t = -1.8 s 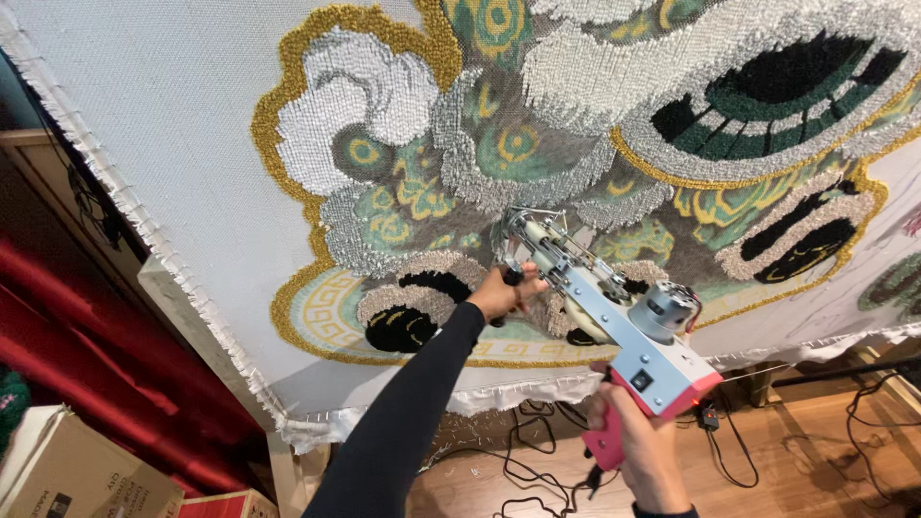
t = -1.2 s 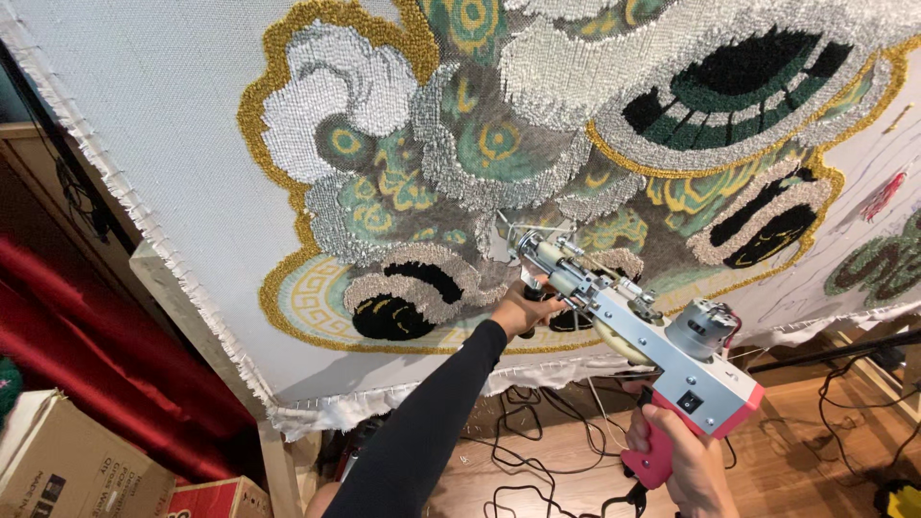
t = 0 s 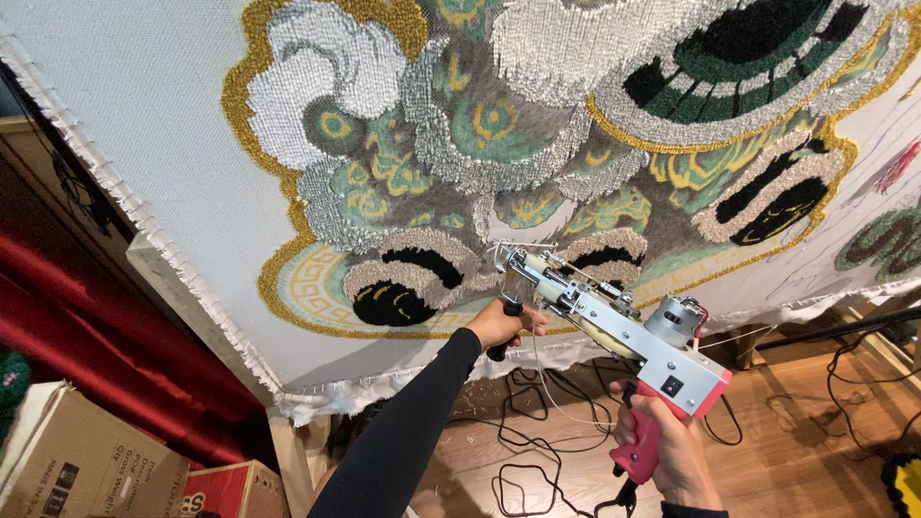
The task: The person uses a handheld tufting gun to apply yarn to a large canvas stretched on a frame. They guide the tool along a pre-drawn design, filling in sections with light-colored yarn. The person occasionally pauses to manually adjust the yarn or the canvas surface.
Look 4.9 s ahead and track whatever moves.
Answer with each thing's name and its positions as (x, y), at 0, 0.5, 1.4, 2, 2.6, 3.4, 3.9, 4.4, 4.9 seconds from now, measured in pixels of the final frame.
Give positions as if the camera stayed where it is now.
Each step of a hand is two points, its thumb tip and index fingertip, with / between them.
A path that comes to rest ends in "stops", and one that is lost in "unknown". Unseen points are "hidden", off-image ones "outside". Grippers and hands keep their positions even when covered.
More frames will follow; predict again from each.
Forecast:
pink and silver tufting gun: (633, 341) (623, 337) (588, 305) (576, 301) (578, 299) (583, 292) stops
left hand: (538, 312)/(543, 322) (531, 317)/(531, 322) (519, 289)/(519, 295) (501, 270)/(481, 285) (503, 262)/(486, 276) (502, 253)/(485, 267) (505, 251)/(481, 265) stops
right hand: (637, 399)/(617, 388) (625, 394)/(607, 385) (584, 355)/(577, 348) (563, 352)/(560, 349) (564, 348)/(560, 346) (564, 342)/(560, 340) stops

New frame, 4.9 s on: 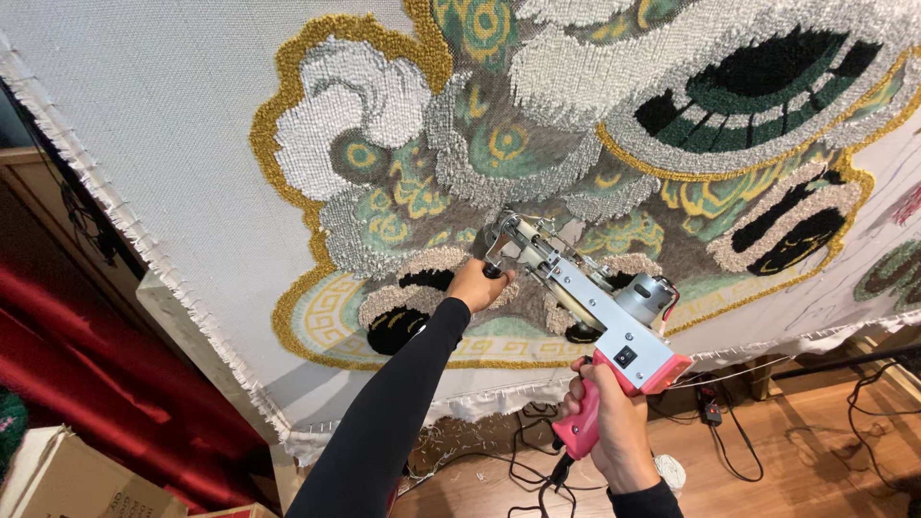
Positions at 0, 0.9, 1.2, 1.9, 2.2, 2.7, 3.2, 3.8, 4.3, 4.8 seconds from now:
pink and silver tufting gun: (604, 314) (669, 349) (694, 360) (659, 366) (647, 364) (639, 357) (605, 338) (596, 340) (593, 329) (601, 323)
left hand: (516, 275)/(493, 285) (573, 311)/(568, 309) (588, 315)/(580, 312) (559, 334)/(564, 340) (552, 337)/(559, 341) (542, 333)/(547, 339) (535, 314)/(534, 318) (527, 304)/(522, 303) (525, 290)/(515, 295) (524, 279)/(523, 285)
right hand: (586, 367)/(579, 365) (672, 416)/(646, 396) (697, 432)/(666, 407) (666, 433)/(644, 415) (655, 428)/(633, 411) (644, 413)/(624, 402) (607, 392)/(598, 380) (592, 390)/(589, 387) (590, 382)/(585, 374) (589, 372)/(583, 370)

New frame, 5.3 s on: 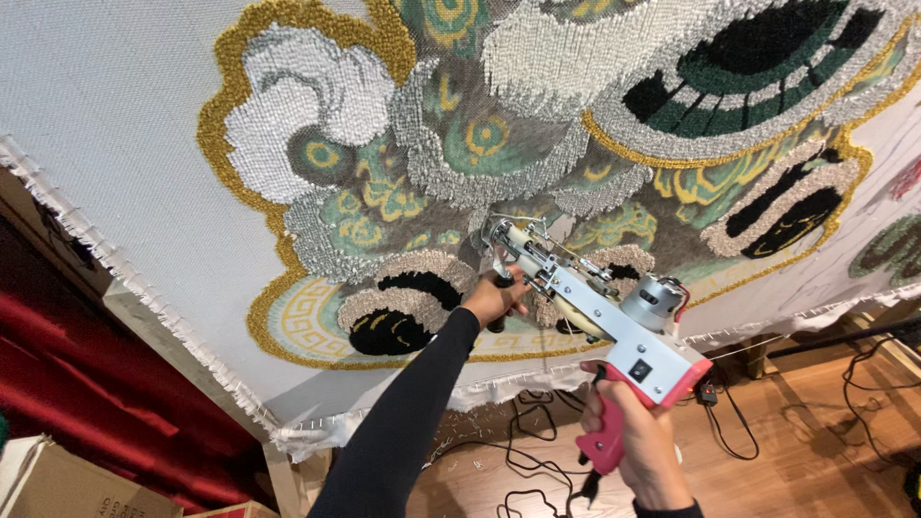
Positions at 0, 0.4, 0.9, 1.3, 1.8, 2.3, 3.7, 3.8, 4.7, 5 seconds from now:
pink and silver tufting gun: (612, 324) (668, 344) (661, 358) (641, 357) (623, 341) (598, 336) (593, 324) (597, 322) (680, 343) (700, 357)
left hand: (527, 286)/(525, 275) (555, 298)/(554, 302) (556, 324)/(553, 317) (547, 330)/(548, 339) (534, 320)/(535, 328) (523, 309)/(517, 312) (516, 287)/(521, 291) (518, 283)/(523, 287) (563, 300)/(565, 299) (579, 311)/(580, 311)
right hand: (603, 384)/(592, 372) (670, 417)/(645, 392) (670, 434)/(642, 410) (647, 422)/(623, 406) (628, 405)/(608, 392) (597, 394)/(586, 381) (583, 382)/(577, 380) (586, 382)/(580, 378) (687, 413)/(658, 395) (705, 433)/(674, 410)

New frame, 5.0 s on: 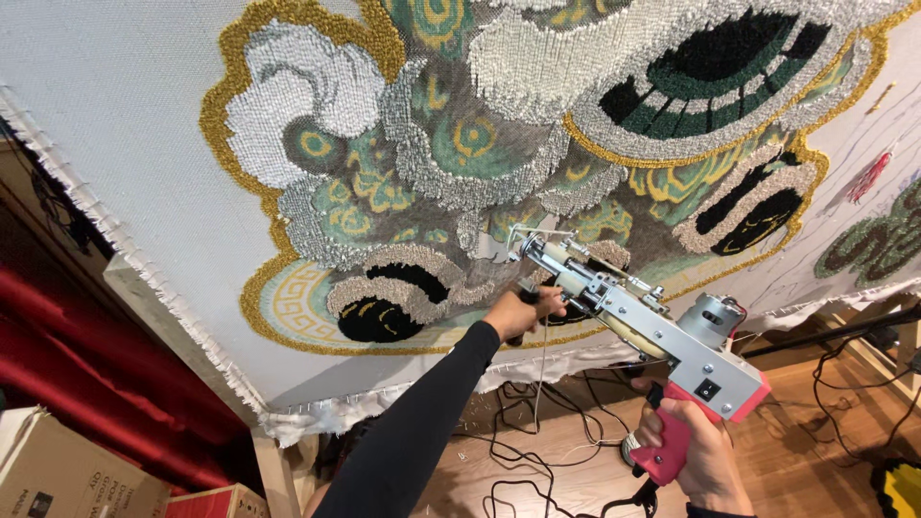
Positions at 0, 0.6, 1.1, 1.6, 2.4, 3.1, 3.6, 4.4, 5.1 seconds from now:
pink and silver tufting gun: (665, 338) (577, 329) (437, 292) (412, 395) (446, 452) (468, 410) stops
left hand: (557, 298)/(559, 299) (488, 342)/(491, 352) (361, 341)/(361, 348) (355, 420)/(351, 419) (374, 457)/(370, 454) (396, 428)/(396, 420) (401, 422)/(404, 414) stops
right hand: (666, 403)/(641, 385) (626, 351)/(588, 347) (696, 392)/(703, 385) (749, 71)/(733, 73) (564, 252)/(573, 254) (693, 296)/(708, 301) (474, 269)/(476, 265) (475, 276)/(485, 275) (467, 275)/(475, 276)

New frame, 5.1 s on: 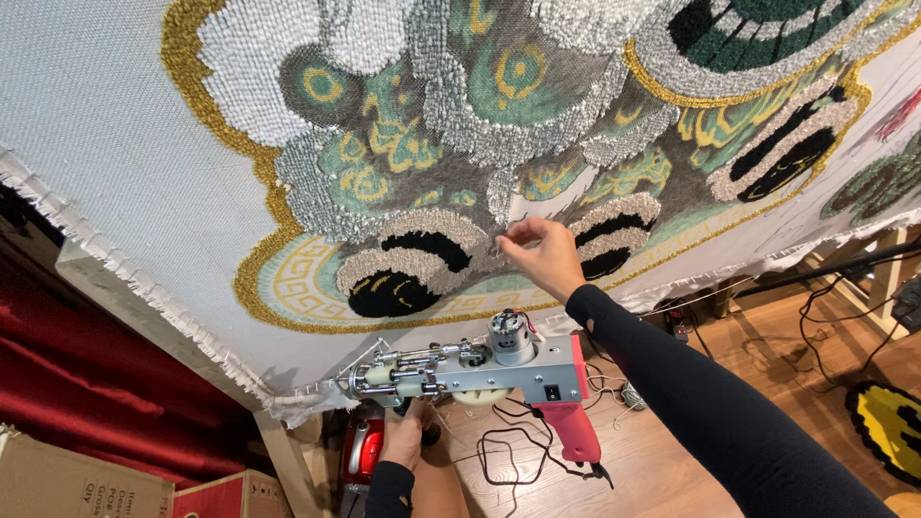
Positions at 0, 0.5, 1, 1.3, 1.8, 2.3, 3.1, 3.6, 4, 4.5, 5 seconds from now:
pink and silver tufting gun: (492, 377) (493, 377) (491, 376) (490, 376) (491, 376) (491, 375) (495, 380) (490, 377) (493, 380) (495, 383) (484, 358)
right hand: (502, 242)/(510, 242) (495, 239)/(501, 243) (501, 238)/(507, 243) (498, 230)/(505, 233) (502, 240)/(508, 243) (505, 251)/(512, 254) (499, 227)/(506, 231) (497, 251)/(507, 256) (502, 235)/(507, 238) (498, 264)/(504, 264) (535, 281)/(532, 285)

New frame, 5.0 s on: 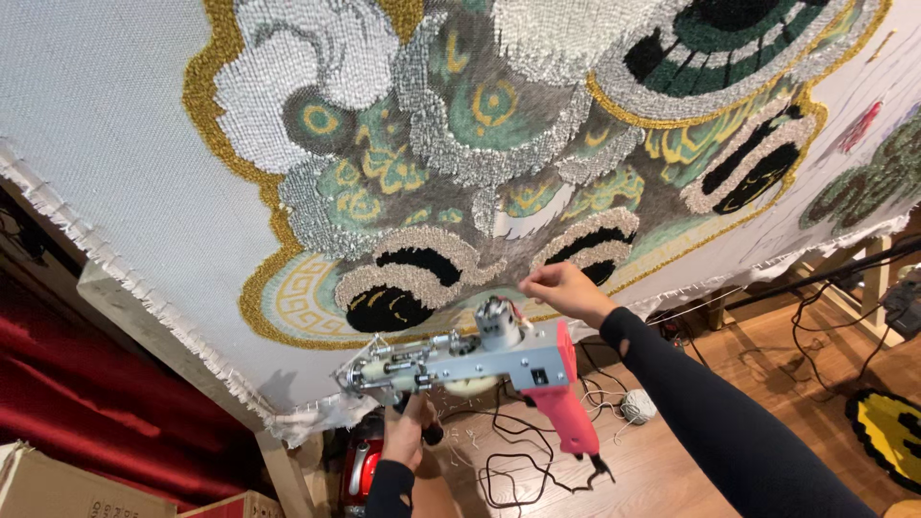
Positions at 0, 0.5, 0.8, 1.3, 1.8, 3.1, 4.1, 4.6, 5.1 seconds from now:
pink and silver tufting gun: (482, 366) (554, 288) (617, 286) (651, 286) (660, 282) (648, 290) (604, 286) (588, 289) (591, 284)
left hand: (422, 392)/(424, 404) (468, 319)/(477, 323) (521, 311)/(527, 309) (551, 312)/(547, 324) (557, 306)/(557, 317) (551, 292)/(540, 313) (501, 281)/(485, 291) (488, 275)/(474, 274) (484, 268)/(473, 267)
right hand: (523, 288)/(522, 293) (637, 325)/(607, 322) (659, 324)/(648, 332) (705, 323)/(685, 319) (706, 317)/(687, 315) (676, 331)/(676, 334) (617, 330)/(619, 331) (590, 336)/(591, 344) (592, 329)/(593, 337)

